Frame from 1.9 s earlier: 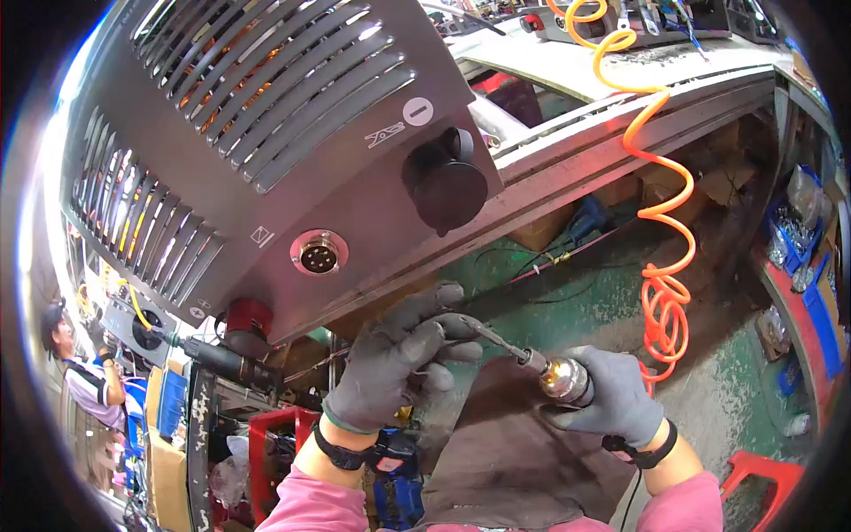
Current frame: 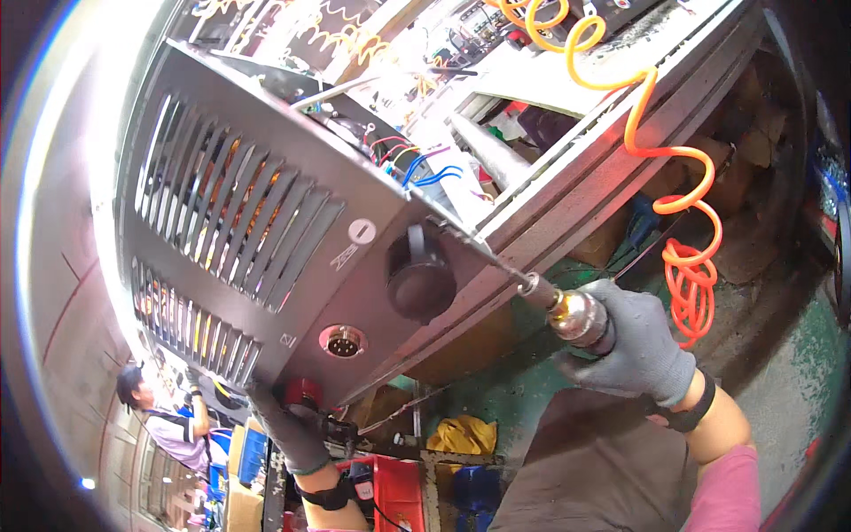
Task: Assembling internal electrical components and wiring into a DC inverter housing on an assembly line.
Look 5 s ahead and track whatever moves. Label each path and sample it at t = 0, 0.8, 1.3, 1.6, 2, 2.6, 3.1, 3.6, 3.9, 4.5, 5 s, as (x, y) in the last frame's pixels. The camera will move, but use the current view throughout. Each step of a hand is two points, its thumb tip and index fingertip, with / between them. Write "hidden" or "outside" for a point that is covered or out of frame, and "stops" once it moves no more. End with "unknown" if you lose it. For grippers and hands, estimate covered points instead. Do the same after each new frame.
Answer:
pneumatic screwdriver: (577, 318) (551, 299) (544, 297) (546, 298) (547, 292) (544, 290) (545, 297) (545, 302) (542, 314) (539, 305) (550, 295)
left hand: (270, 388)/(254, 360) (239, 378)/(261, 355) (250, 363)/(274, 346) (250, 366)/(268, 349) (212, 351)/(217, 327) (214, 353)/(215, 328) (214, 362)/(207, 340) (200, 363)/(205, 339) (222, 372)/(195, 348) (238, 376)/(203, 348) (239, 363)/(225, 337)
right hand: (561, 357)/(582, 298) (540, 335)/(551, 279) (525, 324)/(546, 276) (530, 322)/(550, 276) (529, 315)/(549, 270) (530, 317)/(553, 267) (534, 320)/(555, 273) (535, 330)/(556, 284) (530, 355)/(543, 299) (526, 338)/(544, 286) (529, 318)/(554, 272)

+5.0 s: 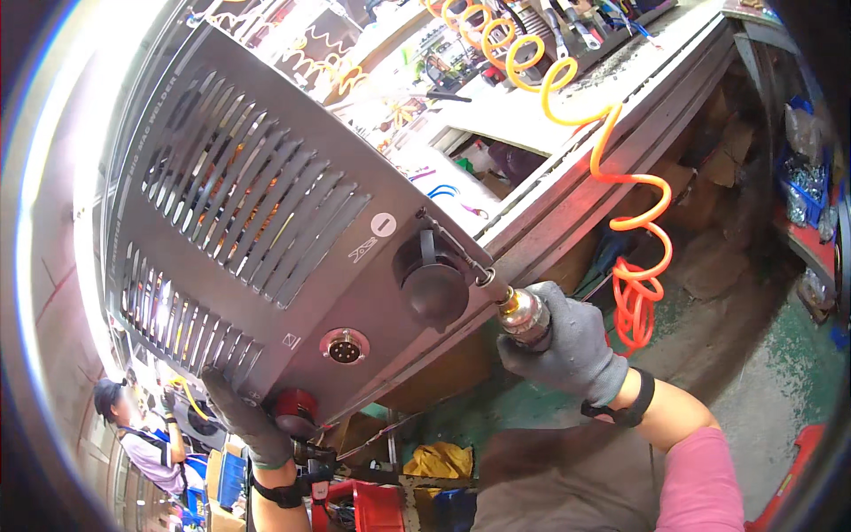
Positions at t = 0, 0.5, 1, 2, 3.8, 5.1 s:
pneumatic screwdriver: (524, 317) (555, 292) (611, 349) (444, 469) (370, 456) (370, 445)
left hand: (219, 386)/(203, 360) (293, 374)/(244, 344) (205, 455)/(206, 451) (238, 472)/(240, 446) (229, 400)/(235, 375) (253, 398)/(257, 364)
right hand: (505, 339)/(527, 295) (534, 318)/(551, 271) (592, 385)/(590, 342) (442, 498)/(433, 458) (363, 480)/(361, 441) (358, 463)/(362, 431)

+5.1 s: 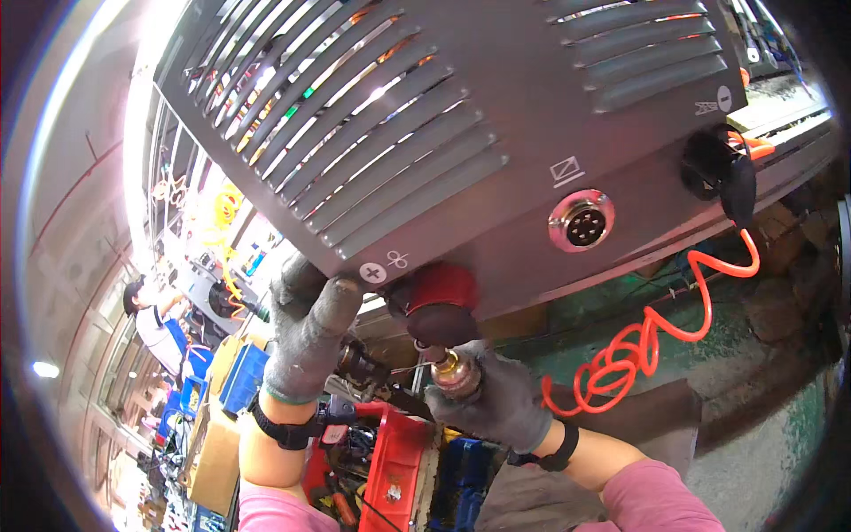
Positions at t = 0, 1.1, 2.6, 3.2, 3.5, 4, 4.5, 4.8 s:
pneumatic screwdriver: (457, 375) (614, 331) (698, 375) hidden hidden hidden hidden hidden
inverter welder chassis: (465, 133) (465, 133) (465, 133) (465, 133) (465, 133) (465, 133) (572, 81) (549, 78)
left hand: (346, 281)/(356, 237) (575, 291)/(578, 237) (455, 279)/(552, 238) (381, 316)/(357, 285) (434, 349)/(433, 283) (269, 112)/(280, 111) (398, 46)/(404, 45) (384, 59)/(390, 56)
right hand: (433, 395)/(453, 356) (583, 365)/(613, 311) (654, 413)/(690, 348) unknown

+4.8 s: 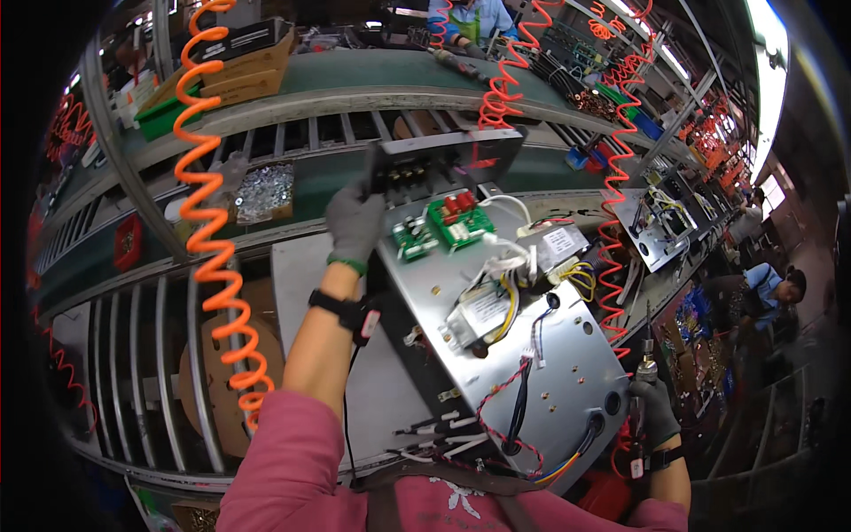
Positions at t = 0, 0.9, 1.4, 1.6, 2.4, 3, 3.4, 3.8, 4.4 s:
pneumatic screwdriver: (645, 378) (509, 178) (585, 257) (586, 333) (599, 338) stops
inverter welder chassis: (499, 299) (378, 304) (381, 296) (379, 289) (394, 284) stops
red plastic stool: hidden hidden hidden hidden outside outside outside (482, 524) (419, 504)
left hand: (378, 193)/(375, 176) (201, 390)/(180, 386) (209, 370)/(189, 362) (210, 367)/(186, 362) (439, 475)/(424, 472) (508, 514)/(506, 516) outside (484, 484)/(473, 490) outside
right hand: (636, 382)/(634, 382) (507, 195)/(504, 196) (576, 275)/(572, 265) (591, 350)/(591, 328) (560, 352)/(558, 330) (510, 329)/(501, 317) (487, 336)/(481, 322) (493, 291)/(488, 274) (503, 227)/(501, 214)

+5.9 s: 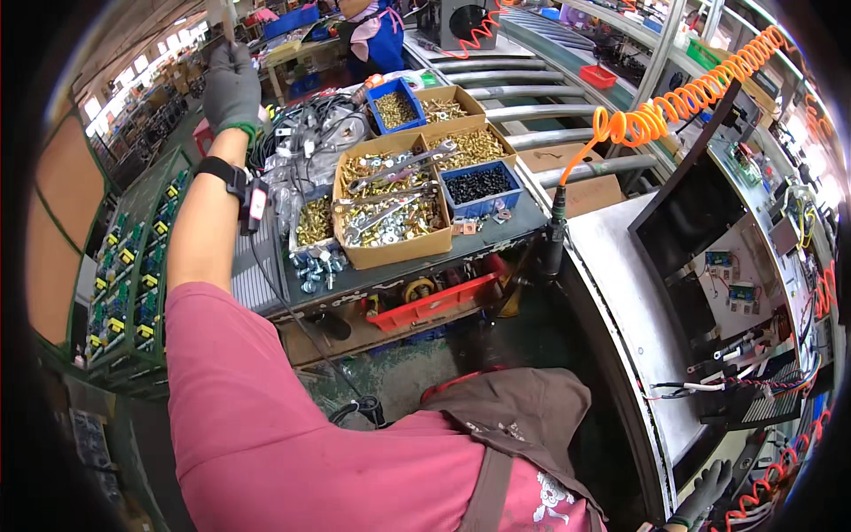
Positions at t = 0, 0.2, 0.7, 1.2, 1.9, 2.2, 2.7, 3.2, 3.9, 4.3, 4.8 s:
metal busbar with sensor and black lead: (223, 19) outside (639, 130) (707, 261) (711, 284) (703, 310) (666, 294) (680, 309) (668, 310) (671, 306) (682, 321)
bundle of white sleeved cables: (718, 372) (718, 372) (718, 372) (718, 372) (718, 372) (718, 372) (718, 372) (718, 372) (715, 359) (739, 352) (745, 360)
left hand: (238, 52)/(235, 62) (207, 1)/outside (601, 205)/(614, 202) (387, 260)/(379, 254) (418, 264)/(415, 253) (512, 216)/(505, 210) (495, 197)/(487, 188) (648, 370)/(636, 380) (656, 355)/(644, 350) (658, 341)/(643, 349) (686, 366)/(683, 373)
right hand: (722, 463)/(728, 458) (724, 464)/(730, 458) (690, 372)/(681, 332) (633, 314)/(620, 312) (665, 337)/(656, 336) (656, 357)/(648, 353) (660, 354)/(645, 354) (645, 379)/(664, 363) (685, 401)/(691, 390) (712, 361)/(713, 344) (733, 372)/(732, 362)

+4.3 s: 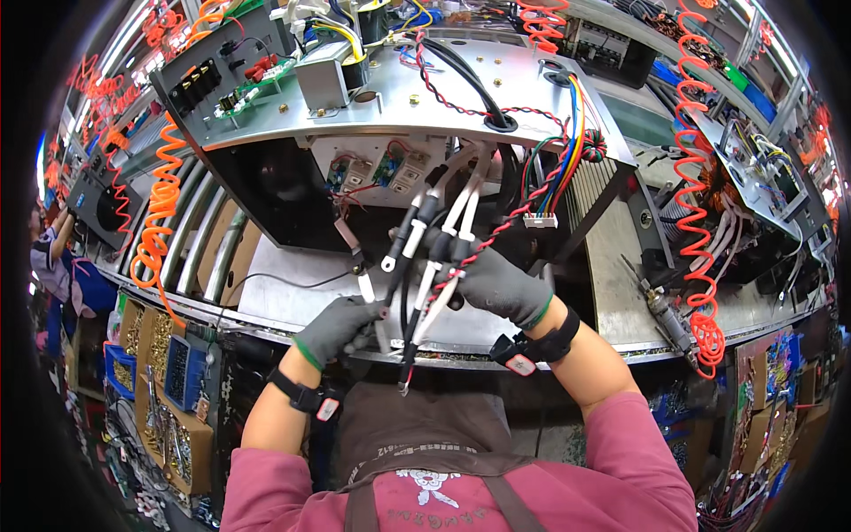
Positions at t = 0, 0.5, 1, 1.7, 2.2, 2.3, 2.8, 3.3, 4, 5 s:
metal busbar with sensor and black lead: (360, 263) (395, 249) (419, 259) (427, 254) (427, 256) (428, 256) (428, 264) (435, 266) (429, 269) (433, 238)
bundle of white sleeved cables: (439, 239) (448, 244) (456, 246) stops
left hand: (383, 303)/(381, 323) (449, 270)/(459, 274) (460, 296)/(473, 288) (496, 296)/(502, 296) (497, 295)/(505, 292) (496, 293)/(505, 293) (495, 304)/(506, 294) (500, 301)/(514, 286) (510, 286)/(522, 270) (501, 251)/(509, 247)
right hand: (428, 278)/(408, 263) (460, 262)/(446, 255) (499, 305)/(504, 290) (509, 264)/(516, 284) (510, 264)/(507, 285) (510, 264)/(510, 289) (543, 283)/(532, 264) (524, 301)/(528, 287) (519, 290)/(516, 264) (506, 257)/(513, 262)

